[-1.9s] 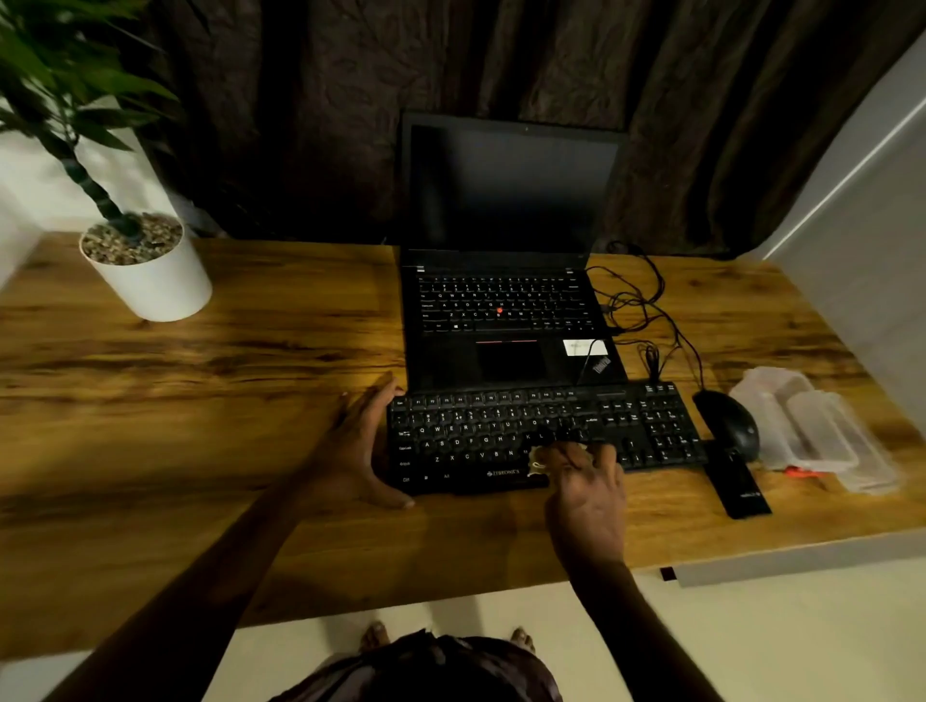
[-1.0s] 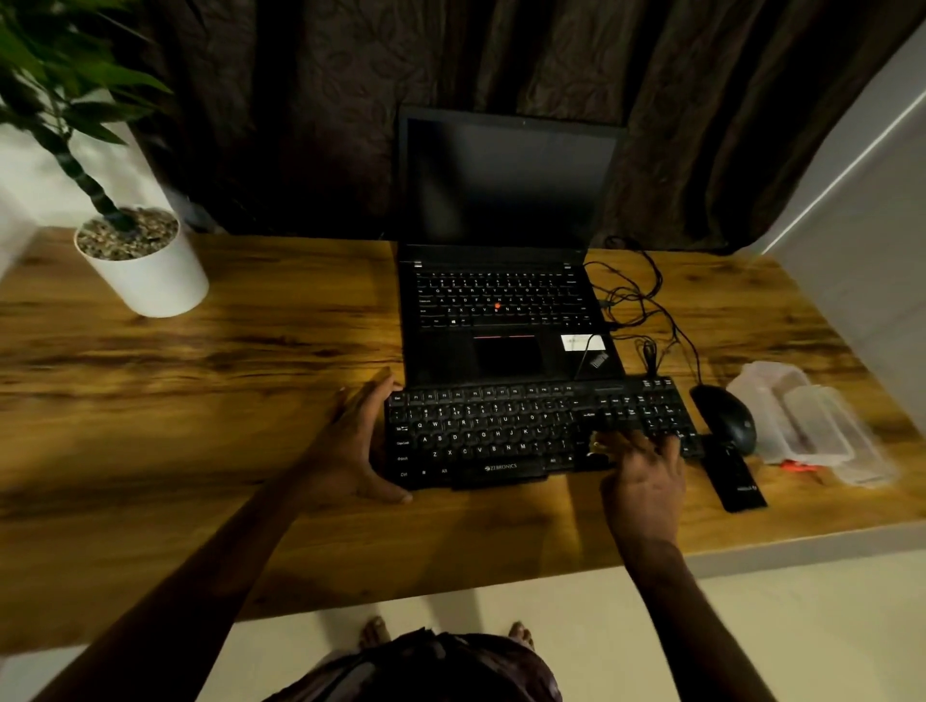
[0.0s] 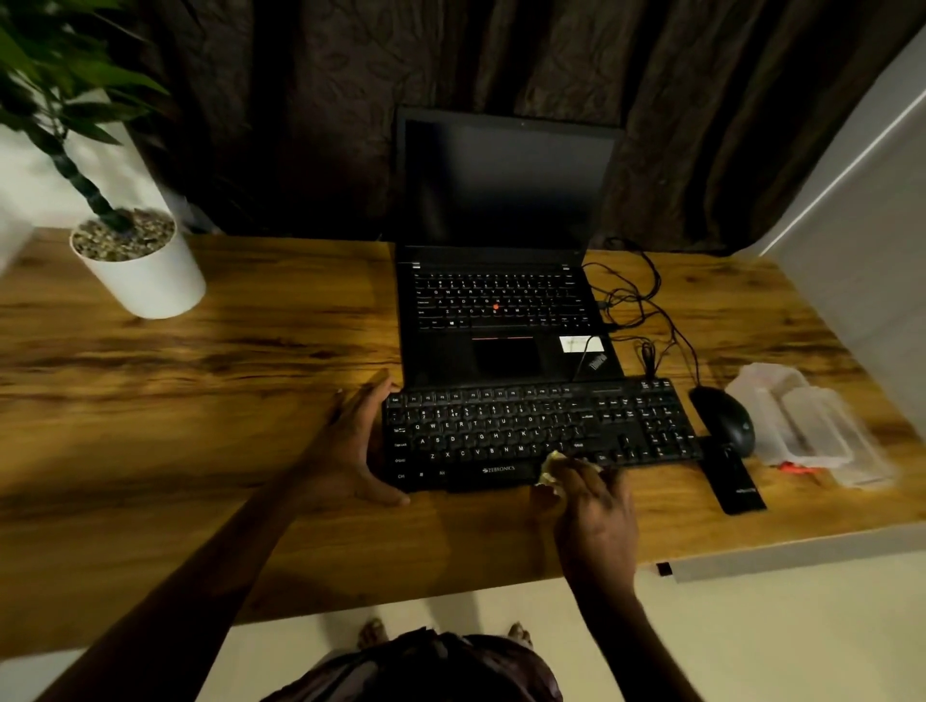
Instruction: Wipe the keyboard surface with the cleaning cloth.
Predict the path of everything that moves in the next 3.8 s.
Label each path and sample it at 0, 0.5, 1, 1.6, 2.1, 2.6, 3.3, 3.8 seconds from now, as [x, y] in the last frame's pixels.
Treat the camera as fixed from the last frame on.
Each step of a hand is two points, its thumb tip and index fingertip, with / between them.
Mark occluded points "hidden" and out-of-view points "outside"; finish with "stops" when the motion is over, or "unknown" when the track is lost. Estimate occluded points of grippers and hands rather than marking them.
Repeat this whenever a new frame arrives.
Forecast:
yellow cleaning cloth: [554, 469] [559, 470] [524, 474] [495, 480] [463, 481] [450, 482] [394, 486] [386, 491]
left hand: [414, 501]/[390, 372] [411, 503]/[385, 373] [410, 503]/[386, 371] [412, 502]/[386, 371] [415, 504]/[386, 372] [419, 490]/[389, 373] [400, 441]/[386, 373] [407, 448]/[385, 375]
right hand: [570, 505]/[555, 472] [582, 511]/[560, 469] [527, 509]/[519, 473] [514, 513]/[493, 475] [467, 531]/[453, 483] [449, 536]/[439, 486] [410, 530]/[392, 490] [397, 513]/[383, 495]

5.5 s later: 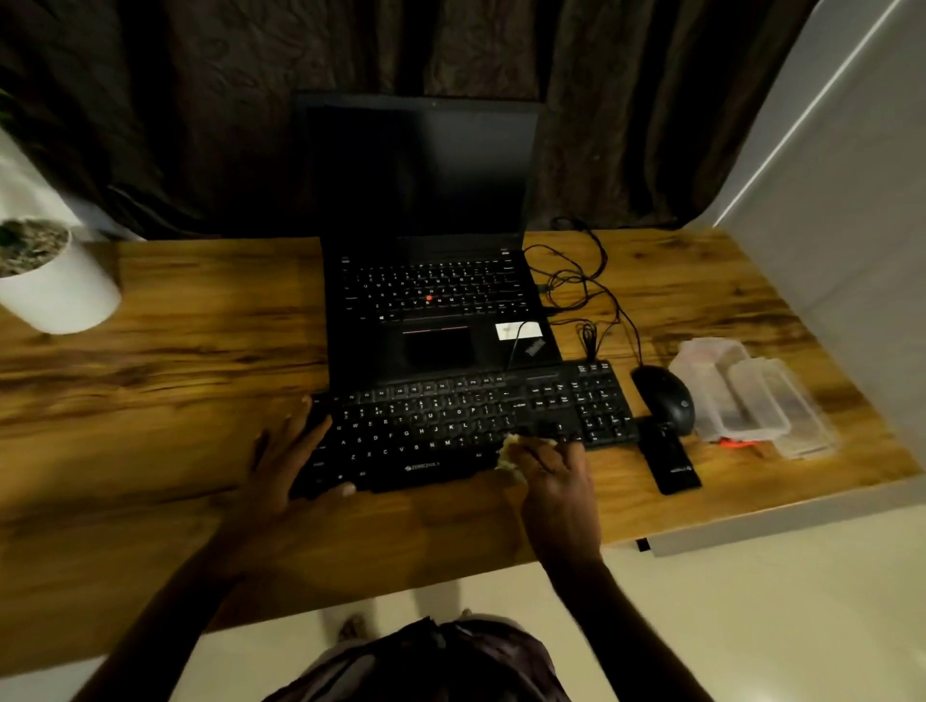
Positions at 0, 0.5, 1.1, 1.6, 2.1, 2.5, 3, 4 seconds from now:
yellow cleaning cloth: hidden [537, 454] [576, 455] [580, 453] [568, 450] [589, 450] [614, 443] [593, 435]

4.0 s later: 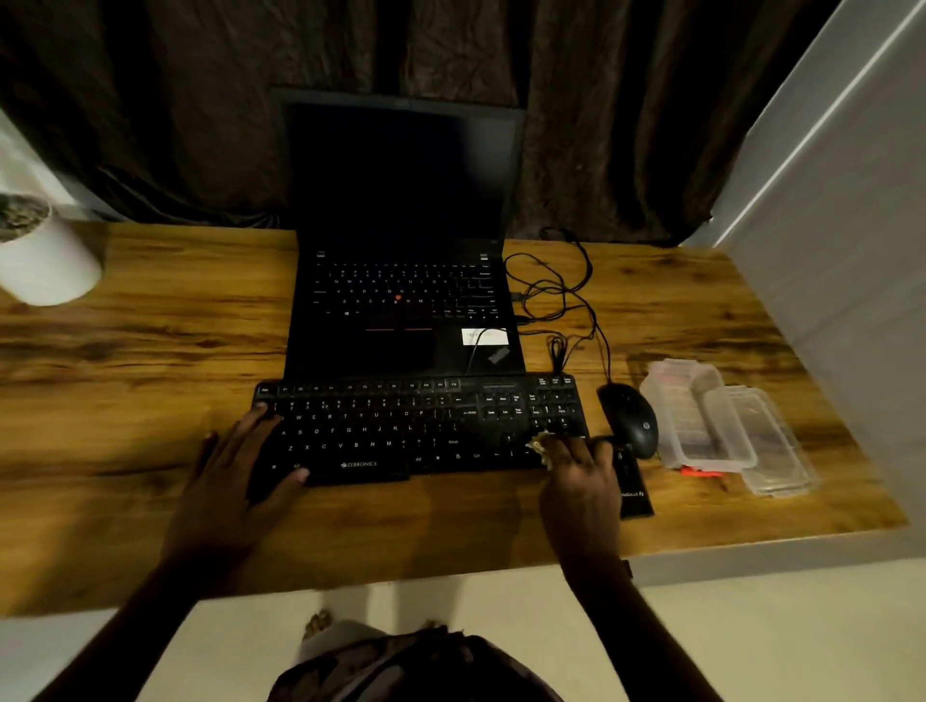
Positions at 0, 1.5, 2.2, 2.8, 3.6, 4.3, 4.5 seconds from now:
yellow cleaning cloth: [540, 449] [545, 447] [542, 445] [538, 444] [529, 440] [561, 431] [525, 435]
right hand: [567, 464]/[550, 447] [574, 461]/[550, 446] [571, 463]/[548, 446] [568, 462]/[544, 453] [559, 459]/[535, 446] [593, 451]/[572, 441] [560, 457]/[534, 437]

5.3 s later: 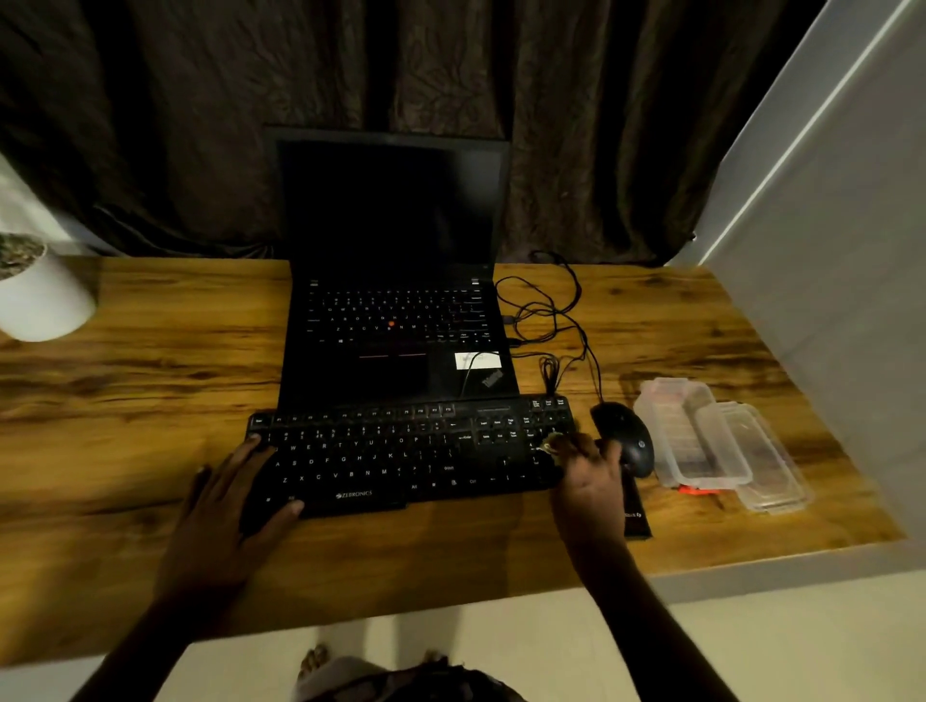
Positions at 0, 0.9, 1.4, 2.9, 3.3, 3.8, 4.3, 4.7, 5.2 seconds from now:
yellow cleaning cloth: [553, 446] [550, 441] [525, 442] [535, 429] [558, 425] [562, 421] [552, 412] [552, 413] [557, 420]
right hand: [575, 480]/[566, 460] [576, 474]/[570, 458] [546, 474]/[542, 459] [545, 436]/[520, 419] [575, 454]/[567, 424] [584, 452]/[573, 415] [572, 442]/[558, 405] [572, 439]/[554, 398] [578, 446]/[564, 406]

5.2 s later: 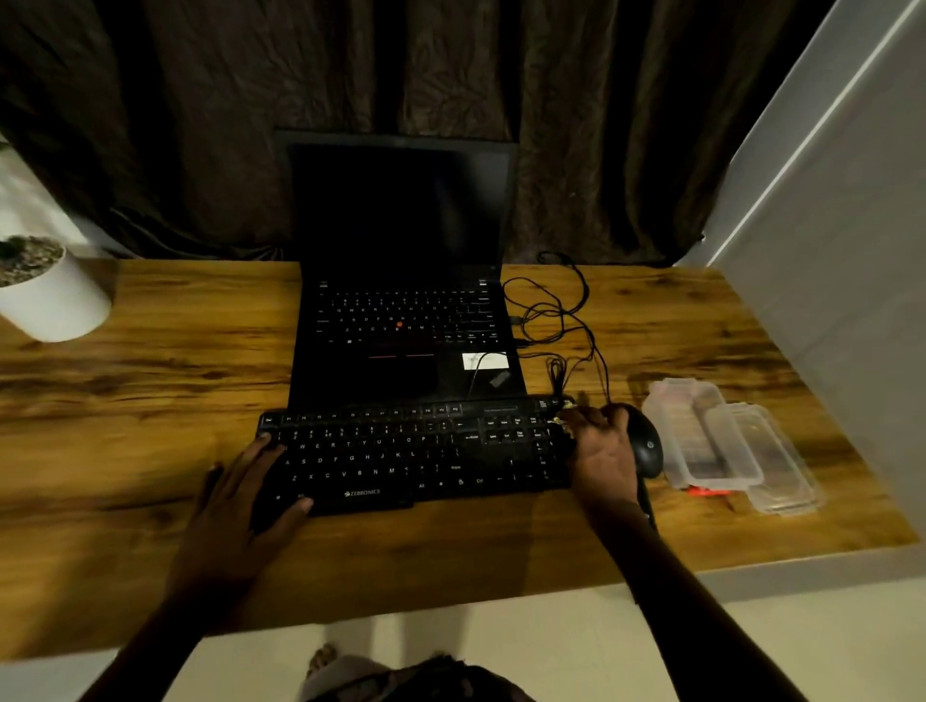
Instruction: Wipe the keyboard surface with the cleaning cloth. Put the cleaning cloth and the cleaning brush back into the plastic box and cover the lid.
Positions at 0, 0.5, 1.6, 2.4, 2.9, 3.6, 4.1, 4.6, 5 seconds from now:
yellow cleaning cloth: [564, 420] [539, 435] [415, 433] [165, 453] [235, 475] [480, 456] [629, 450] [800, 458] [765, 424]
left hand: [301, 502]/[282, 447] [302, 501]/[282, 447] [296, 505]/[242, 431] [285, 504]/[272, 448] [292, 500]/[241, 432] [323, 481]/[292, 423] [567, 447]/[558, 451] [681, 460]/[675, 458] [698, 480]/[712, 431]
right hand: [586, 446]/[571, 406] [565, 470]/[539, 427] [464, 465]/[472, 415] [277, 480]/[272, 449] [367, 505]/[330, 465] [518, 471]/[497, 428] [580, 443]/[573, 417] [715, 447]/[745, 429] [727, 422]/[736, 403]

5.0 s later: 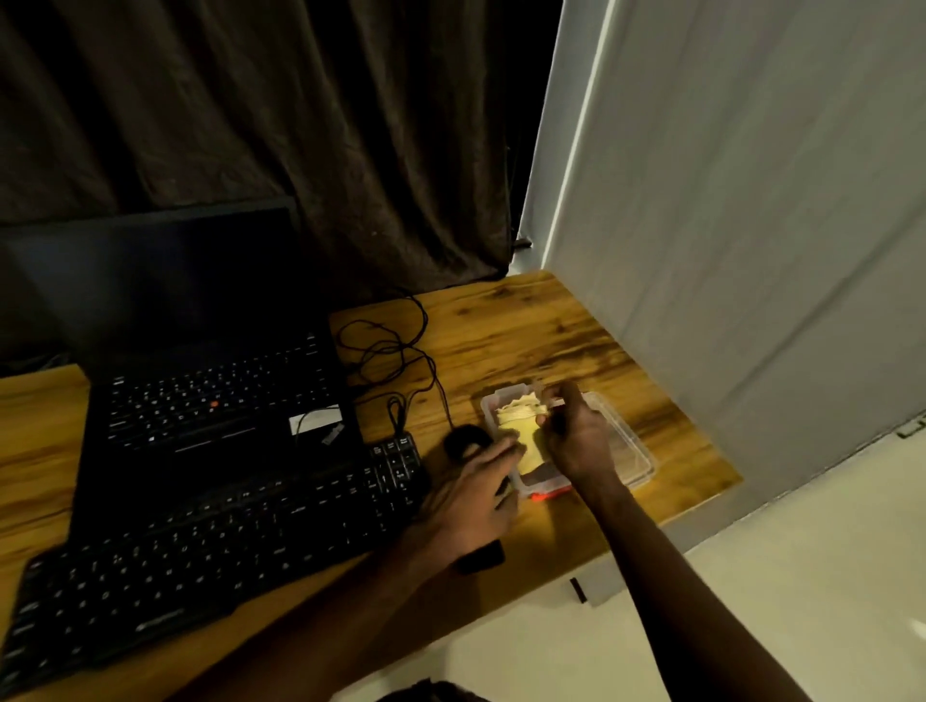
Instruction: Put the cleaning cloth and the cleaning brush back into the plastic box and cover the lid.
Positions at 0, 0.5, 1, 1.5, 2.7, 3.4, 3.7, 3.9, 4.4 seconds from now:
yellow cleaning cloth: [522, 430] [506, 429] [511, 423] [516, 458] [516, 458] [516, 458] [516, 458] [516, 458] hidden
flat black cleaning brush: [482, 554] [482, 554] [482, 554] [476, 529] [540, 425] [530, 440] stops
clear plastic box lid: [616, 441] [616, 441] [616, 441] [616, 441] [616, 441] [592, 439] [593, 440] [596, 422] [534, 422]
left hand: [522, 489]/[528, 435] [522, 497]/[532, 459] [503, 478]/[517, 438] [478, 458]/[485, 408] [478, 476]/[499, 406] [476, 484]/[510, 423] [478, 481]/[511, 425] [477, 477]/[513, 423] [456, 438]/[481, 398]
right hand: [548, 420]/[551, 400] [539, 475]/[546, 430] [520, 443]/[534, 439] [485, 512]/[488, 480] [536, 442]/[543, 406] [612, 439]/[629, 427] [614, 465]/[638, 446] [620, 432]/[627, 417] [517, 466]/[523, 433]

